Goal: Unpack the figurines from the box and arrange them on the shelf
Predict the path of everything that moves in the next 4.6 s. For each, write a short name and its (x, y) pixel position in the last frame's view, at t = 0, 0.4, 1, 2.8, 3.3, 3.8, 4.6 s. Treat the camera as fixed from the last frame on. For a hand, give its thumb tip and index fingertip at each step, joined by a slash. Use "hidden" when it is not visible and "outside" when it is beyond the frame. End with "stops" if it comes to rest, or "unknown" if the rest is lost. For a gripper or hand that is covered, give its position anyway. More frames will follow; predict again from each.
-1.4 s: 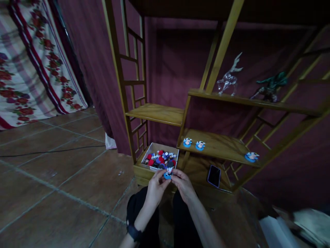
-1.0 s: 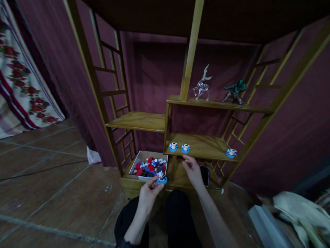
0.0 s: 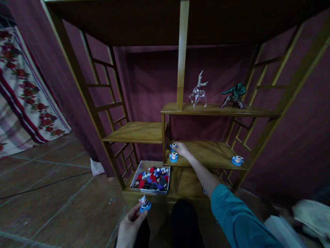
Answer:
cow figurine on blue base: (144, 204) (146, 202) (157, 195) (227, 150) stops
left hand: (147, 212)/(144, 204) (148, 210)/(145, 202) (161, 202)/(157, 194) (231, 154)/(230, 150) unknown
right hand: (173, 148)/(172, 147) (173, 148)/(172, 147) (182, 158)/(179, 154) unknown

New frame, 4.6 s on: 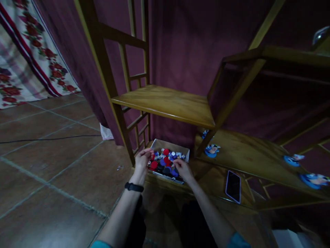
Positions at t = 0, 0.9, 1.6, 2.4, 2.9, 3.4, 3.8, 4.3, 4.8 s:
white figurine on purple base: hidden (174, 151) (174, 153) (169, 154) stops
left hand: (152, 154)/(152, 150) (162, 157)/(163, 156) (162, 161)/(163, 156) (167, 154)/(166, 153) stops
right hand: (176, 164)/(173, 163) (175, 151)/(174, 149) (175, 152)/(175, 151) (171, 154)/(171, 149) (171, 154)/(170, 149) (172, 155)/(169, 149) (172, 156)/(168, 151) (172, 157)/(168, 152) (170, 156)/(169, 147)

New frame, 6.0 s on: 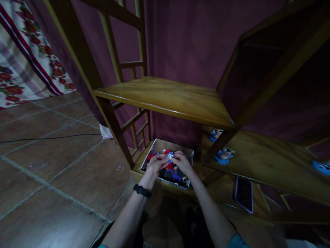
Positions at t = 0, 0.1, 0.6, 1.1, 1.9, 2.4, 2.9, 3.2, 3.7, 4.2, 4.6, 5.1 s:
white figurine on purple base: (170, 156) (169, 155) (169, 156) (170, 154) (173, 154) (173, 155) (170, 155) (170, 157) (174, 172) (189, 195) (235, 219) (277, 175)
left hand: (169, 158)/(167, 156) (169, 158)/(167, 154) (170, 159)/(168, 156) (170, 158)/(168, 154) (172, 156)/(169, 150) (172, 157)/(170, 155) (169, 158)/(167, 154) (168, 160)/(166, 157) (172, 173)/(170, 170) (186, 201)/(183, 192) (240, 234)/(223, 211) (227, 223)/(216, 204)
right hand: (171, 159)/(170, 158) (171, 158)/(169, 156) (172, 158)/(170, 156) (173, 156)/(172, 152) (173, 156)/(173, 152) (172, 158)/(173, 155) (172, 157)/(172, 154) (173, 159)/(172, 156) (180, 175)/(178, 171) (198, 203)/(193, 194) (234, 225)/(230, 209) (278, 180)/(271, 168)

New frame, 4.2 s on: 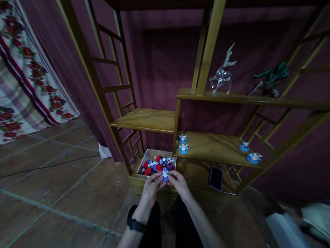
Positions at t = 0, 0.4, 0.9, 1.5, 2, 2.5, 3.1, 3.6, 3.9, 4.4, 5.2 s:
white figurine on purple base: (165, 174) (183, 176) (202, 153) (193, 137) (193, 138) (191, 142) stops
round purple figurine base: hidden hidden hidden hidden hidden hidden hidden hidden (162, 162) (160, 160) (146, 159)
left hand: (163, 177)/(162, 174) (181, 179)/(178, 174) (179, 179)/(177, 174) (168, 185)/(166, 180) (166, 185)/(164, 181) (155, 181)/(154, 178) (150, 165)/(150, 163) (147, 160)/(148, 159) (150, 161)/(150, 159) (148, 161)/(149, 158) (144, 160)/(143, 158)
right hand: (168, 176)/(167, 174) (183, 179)/(181, 173) (202, 155)/(201, 150) (193, 139)/(192, 137) (193, 141)/(192, 139) (193, 161)/(190, 159) (165, 163)/(163, 161) (162, 162)/(162, 161) (162, 162)/(163, 161) (162, 158)/(161, 159) (161, 160)/(159, 160)

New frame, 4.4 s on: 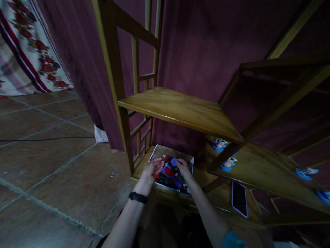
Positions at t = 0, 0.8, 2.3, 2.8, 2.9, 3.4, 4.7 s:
round purple figurine base: (174, 163) (157, 159) (162, 162) (164, 162) (165, 162) (167, 162) (168, 163)
left hand: (161, 163)/(161, 159) (154, 160)/(154, 158) (162, 164)/(160, 161) (164, 164)/(162, 161) (165, 164)/(163, 161) (169, 165)/(166, 161) (169, 164)/(167, 163)

